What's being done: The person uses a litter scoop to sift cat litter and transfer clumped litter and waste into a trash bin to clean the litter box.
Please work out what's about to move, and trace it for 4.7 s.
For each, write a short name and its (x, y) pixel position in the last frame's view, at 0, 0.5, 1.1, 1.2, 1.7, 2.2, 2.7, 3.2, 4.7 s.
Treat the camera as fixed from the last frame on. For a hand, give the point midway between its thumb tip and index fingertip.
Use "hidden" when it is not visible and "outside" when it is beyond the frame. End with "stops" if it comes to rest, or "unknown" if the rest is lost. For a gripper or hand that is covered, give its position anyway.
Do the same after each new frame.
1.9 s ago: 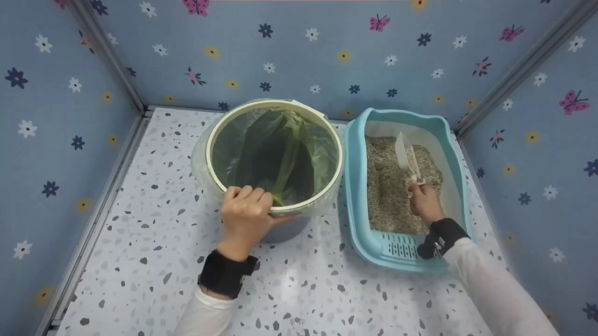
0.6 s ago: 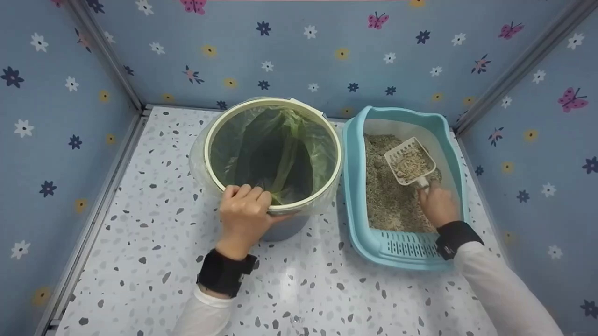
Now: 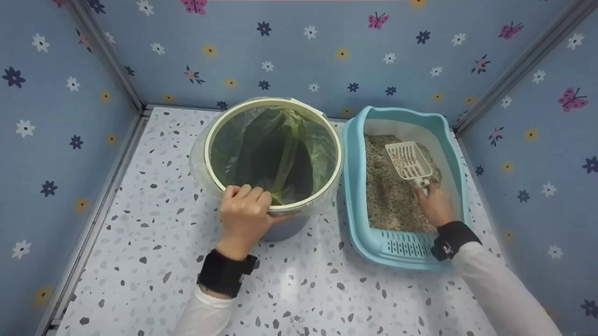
white slotted litter scoop: (411, 163) (406, 162) (408, 163) (407, 163) (410, 165) (413, 165) (414, 159) (404, 143) (301, 140)
right hand: (411, 185) (406, 184) (412, 184) (413, 183) (417, 184) (419, 185) (422, 181) (415, 168) (339, 139)

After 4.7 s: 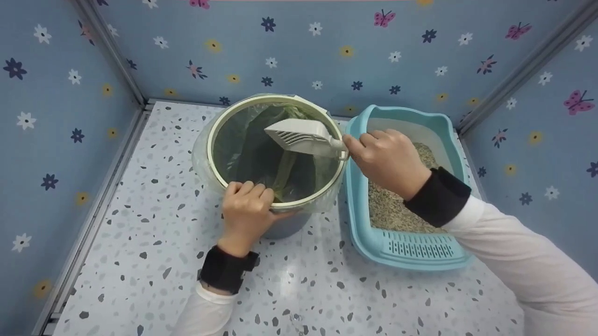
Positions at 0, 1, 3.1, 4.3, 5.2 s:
white slotted litter scoop: (305, 138) (413, 140) (381, 202) (380, 197) (408, 165)
right hand: (343, 138) (433, 169) (385, 212) (379, 211) (406, 186)

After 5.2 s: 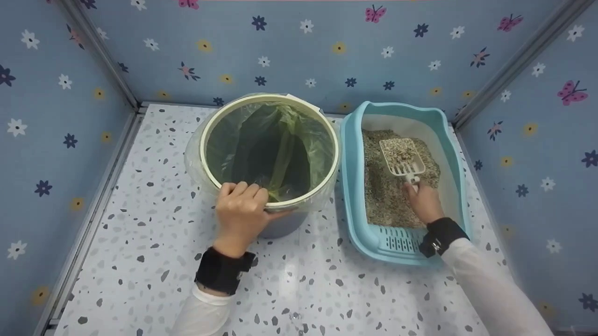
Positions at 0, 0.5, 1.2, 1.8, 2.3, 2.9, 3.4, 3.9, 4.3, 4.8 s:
white slotted litter scoop: (404, 161) (415, 148) (423, 142) (414, 147) (410, 150) (402, 157) (411, 157) (416, 160) (414, 162) (410, 156)
right hand: (402, 182) (408, 173) (415, 168) (415, 173) (411, 175) (399, 178) (412, 180) (419, 182) stops

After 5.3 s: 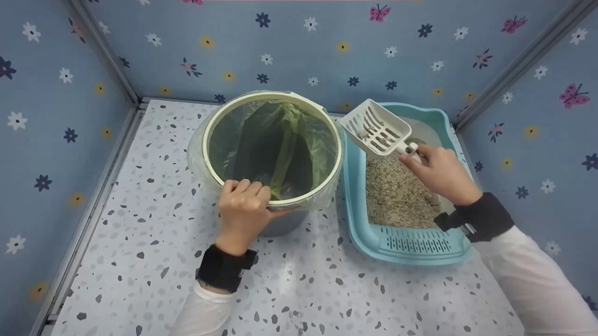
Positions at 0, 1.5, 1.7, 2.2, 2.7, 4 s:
white slotted litter scoop: (379, 131) (305, 134) (317, 132) (371, 112) (410, 133) hidden
right hand: (397, 156) (344, 136) (355, 137) (393, 145) (420, 163) unknown

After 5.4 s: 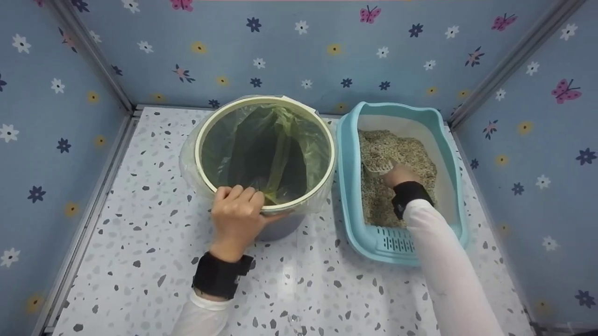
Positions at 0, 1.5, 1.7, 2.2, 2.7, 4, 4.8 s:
white slotted litter scoop: (379, 167) (386, 151) (390, 146) (403, 136) (414, 131) (397, 148) (405, 152)
right hand: (381, 164) (377, 170) (383, 167) (398, 157) (404, 154) (396, 169) (403, 172)

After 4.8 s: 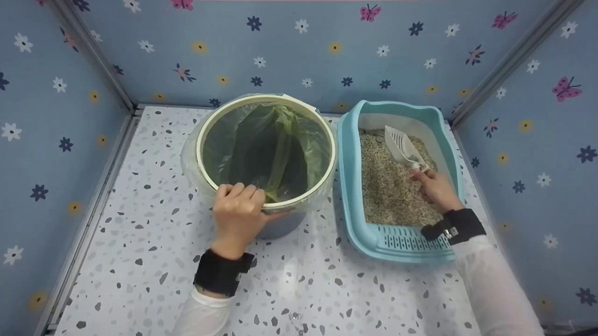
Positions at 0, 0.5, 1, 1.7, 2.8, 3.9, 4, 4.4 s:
white slotted litter scoop: (406, 150) (409, 142) (370, 112) (299, 130) (398, 132) (435, 212) (429, 217) (423, 217)
right hand: (404, 170) (415, 166) (383, 138) (334, 136) (417, 165) (449, 224) (447, 220) (439, 215)

